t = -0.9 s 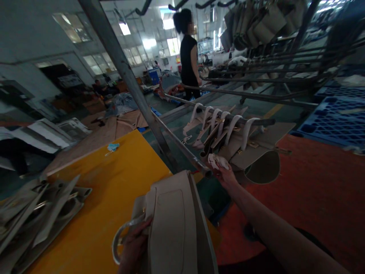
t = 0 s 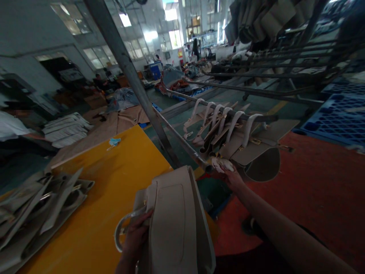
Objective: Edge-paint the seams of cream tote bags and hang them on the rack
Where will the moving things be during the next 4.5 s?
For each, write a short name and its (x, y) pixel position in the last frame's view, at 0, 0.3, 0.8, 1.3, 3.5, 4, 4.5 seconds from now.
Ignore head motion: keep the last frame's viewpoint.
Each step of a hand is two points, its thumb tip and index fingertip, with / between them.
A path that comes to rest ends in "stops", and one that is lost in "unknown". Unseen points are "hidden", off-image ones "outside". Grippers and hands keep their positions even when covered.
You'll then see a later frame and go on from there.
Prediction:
cream tote bag: (174, 219) (174, 220) (174, 223) (173, 227) (158, 216) (159, 215) (161, 213)
white rag with red-tipped bottle: (221, 167) (223, 173) (227, 181) (233, 193) (268, 221) (246, 200) (227, 182)
right hand: (219, 167)/(225, 162) (221, 172)/(228, 168) (225, 184)/(230, 175) (231, 195)/(234, 185) (270, 225)/(265, 218) unknown

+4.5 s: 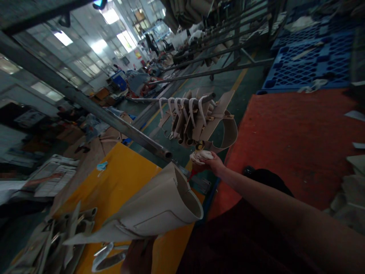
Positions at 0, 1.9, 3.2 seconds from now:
white rag with red-tipped bottle: (201, 160) (211, 167) (209, 170)
right hand: (198, 159)/(204, 153) (210, 168)/(215, 161) (208, 173)/(213, 162)

